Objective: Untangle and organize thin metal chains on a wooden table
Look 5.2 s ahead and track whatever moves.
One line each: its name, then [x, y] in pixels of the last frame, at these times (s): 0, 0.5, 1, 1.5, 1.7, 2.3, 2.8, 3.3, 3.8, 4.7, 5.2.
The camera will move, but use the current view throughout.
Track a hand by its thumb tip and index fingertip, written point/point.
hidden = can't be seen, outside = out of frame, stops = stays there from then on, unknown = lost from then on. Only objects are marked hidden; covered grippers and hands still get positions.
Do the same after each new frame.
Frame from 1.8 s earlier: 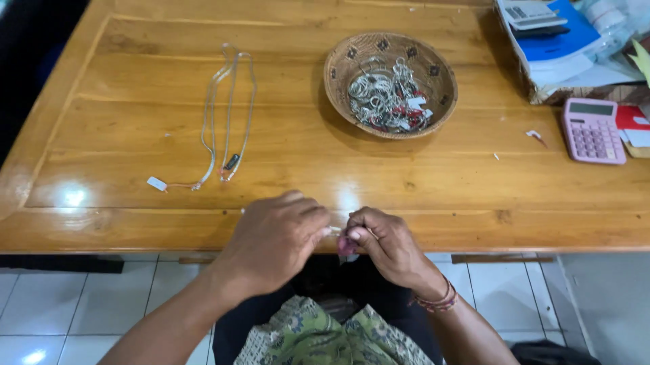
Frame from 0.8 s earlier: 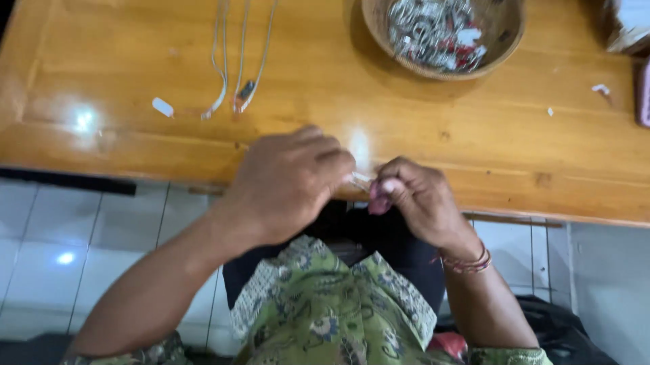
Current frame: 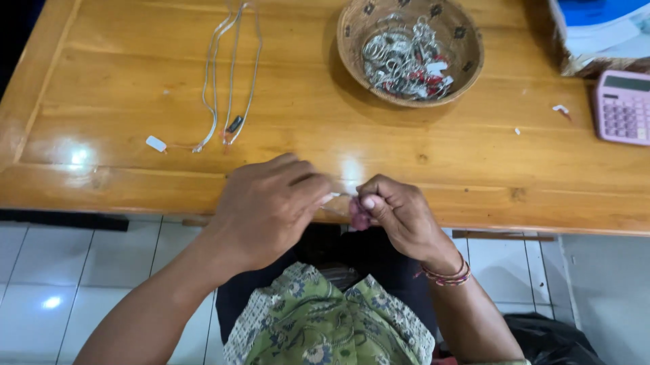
small purple polishing cloth: [359, 214] [349, 218] [357, 218] [348, 218] [360, 204] [354, 201] [362, 159] [339, 170] [336, 164] [334, 175] [335, 179]
thin silver chain with tag: [338, 198] [337, 201] [335, 203] [341, 211] [335, 194] [331, 191] [334, 174] [326, 170] [332, 166] [325, 174] [311, 175]
left hand: [325, 195]/[331, 189] [340, 202]/[330, 206] [332, 202]/[324, 202] [346, 204]/[333, 202] [323, 189]/[315, 190] [323, 181]/[317, 181] [330, 177]/[322, 178] [324, 164]/[317, 172] [330, 162]/[320, 168] [327, 167]/[315, 171] [306, 160]/[297, 168]
right hand: [366, 200]/[360, 209] [354, 202]/[347, 209] [362, 201]/[355, 212] [355, 200]/[349, 209] [367, 187]/[360, 199] [356, 189]/[351, 199] [373, 153]/[360, 135] [350, 167]/[336, 157] [338, 169]/[334, 147] [332, 173]/[326, 169] [333, 176]/[326, 177]

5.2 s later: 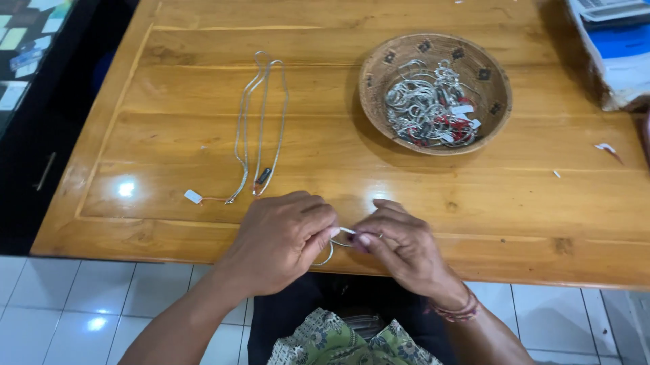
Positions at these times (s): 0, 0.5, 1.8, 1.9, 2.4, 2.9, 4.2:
small purple polishing cloth: [362, 241] [368, 250] [382, 240] [397, 233] [419, 228] [394, 263] [396, 222]
thin silver chain with tag: [338, 239] [334, 243] [347, 229] [345, 227] [375, 229] [373, 248] [376, 241]
left hand: [333, 227]/[325, 235] [323, 234]/[316, 242] [326, 210]/[328, 206] [311, 213]/[313, 205] [350, 228]/[350, 233] [370, 231]/[362, 239] [374, 224]/[372, 228]
right hand: [360, 239]/[353, 239] [367, 244]/[363, 253] [384, 236]/[381, 250] [403, 228]/[395, 245] [424, 223]/[409, 228] [398, 260]/[379, 262] [399, 226]/[396, 219]

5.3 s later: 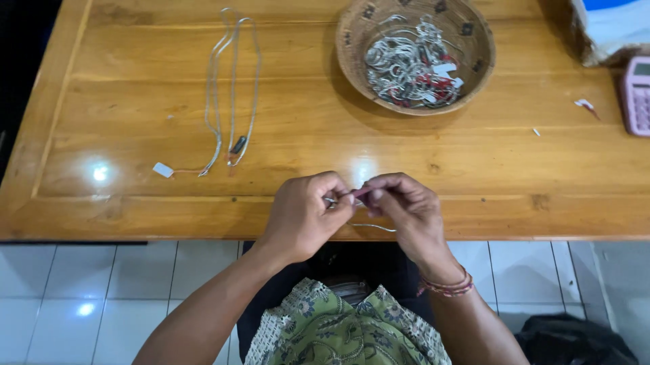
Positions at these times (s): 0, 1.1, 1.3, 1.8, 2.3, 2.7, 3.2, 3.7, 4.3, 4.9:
small purple polishing cloth: [370, 198] [355, 145] [361, 166] [353, 200] [352, 204] [364, 206] [373, 218] [367, 219] [375, 218] [358, 240]
thin silver chain with tag: [350, 211] [355, 211] [356, 210] [348, 206] [336, 201] [338, 212] [344, 212] [349, 216] [352, 212] [361, 213]
left hand: [355, 204]/[345, 206] [333, 196]/[340, 197] [337, 194]/[343, 174] [342, 203]/[349, 177] [331, 197]/[340, 170] [333, 193]/[330, 198] [336, 201]/[330, 206] [337, 216]/[332, 220] [340, 214]/[333, 220] [356, 225]/[341, 238]
right hand: [375, 193]/[371, 188] [366, 143]/[365, 138] [368, 163]/[362, 161] [347, 209]/[353, 190] [356, 208]/[353, 199] [371, 204]/[371, 196] [375, 220]/[375, 213] [373, 222]/[373, 212] [379, 224]/[378, 214] [361, 235]/[354, 244]

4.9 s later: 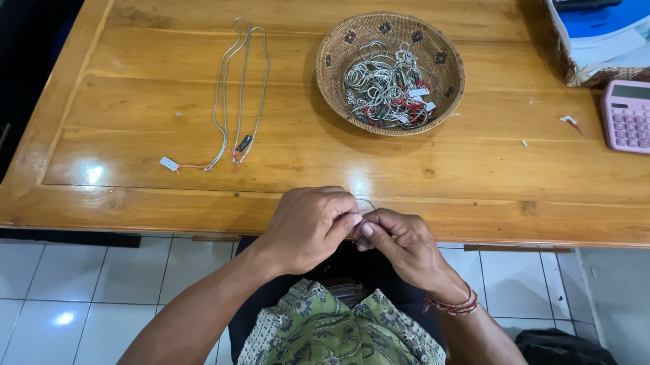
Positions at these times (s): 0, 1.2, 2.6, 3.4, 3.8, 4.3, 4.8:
small purple polishing cloth: [359, 232] [375, 249] [381, 235] [374, 220] [371, 211] [376, 219] [370, 213]
thin silver chain with tag: [363, 206] [354, 220] [351, 220] [358, 225] [357, 222] [352, 224] [350, 227]
left hand: [357, 216]/[343, 228] [347, 224]/[343, 230] [341, 218]/[333, 220] [359, 218]/[352, 222] [361, 217]/[352, 218] [356, 217]/[349, 218] [359, 229]/[362, 204]
right hand: [361, 227]/[354, 236] [365, 230]/[356, 246] [385, 226]/[374, 239] [387, 213]/[371, 207] [384, 211]/[375, 206] [377, 212]/[367, 224] [386, 216]/[377, 217]

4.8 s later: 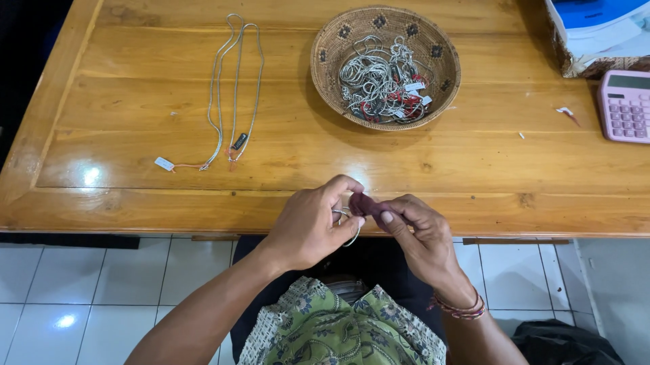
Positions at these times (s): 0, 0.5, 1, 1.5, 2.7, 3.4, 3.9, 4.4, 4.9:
small purple polishing cloth: [368, 208] [371, 217] [375, 216] [382, 200] [357, 232] [427, 197] [395, 197] [378, 209] [422, 204]
thin silver chain with tag: [347, 222] [349, 222] [350, 224] [350, 223] [337, 221] [342, 175] [362, 193] [363, 201] [356, 198]
left hand: [357, 224]/[359, 198] [374, 223]/[371, 219] [371, 212]/[363, 207] [351, 209]/[357, 198] [342, 199]/[361, 191] [277, 133]/[284, 121] [366, 197]/[376, 192] [375, 205]/[361, 214] [313, 187]/[307, 198]
right hand: [383, 210]/[374, 211] [379, 208]/[369, 205] [382, 206]/[372, 202] [389, 200]/[392, 198] [367, 226]/[363, 249] [436, 194]/[434, 216] [404, 189]/[395, 206] [379, 208]/[379, 228] [429, 200]/[421, 217]

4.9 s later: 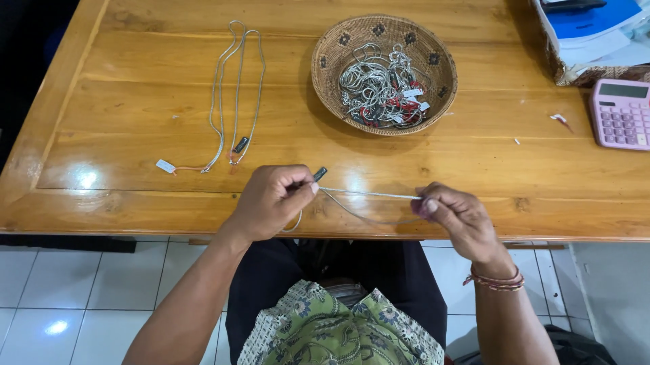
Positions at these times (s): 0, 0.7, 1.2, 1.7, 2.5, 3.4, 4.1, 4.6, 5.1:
small purple polishing cloth: [420, 206] [398, 213] [430, 194] [422, 188] [393, 191] [398, 199] [380, 207] [398, 198] [384, 216]
thin silver chain with tag: [355, 200] [363, 203] [350, 196] [339, 186] [316, 179] [331, 179] [336, 179] stops
left hand: [314, 189]/[308, 199] [350, 184]/[326, 207] [279, 155]/[266, 181] [284, 156]/[279, 139] [378, 203]/[375, 202] [378, 223]/[376, 229] [372, 222]/[374, 232] [373, 228]/[377, 236] [374, 233]/[363, 245]
right hand: [427, 201]/[420, 219] [399, 209]/[404, 224] [436, 192]/[436, 210] [427, 182]/[422, 197] [400, 195]/[393, 202] [404, 200]/[402, 209] [381, 215]/[377, 221] [394, 204]/[394, 216] [384, 219]/[380, 237]

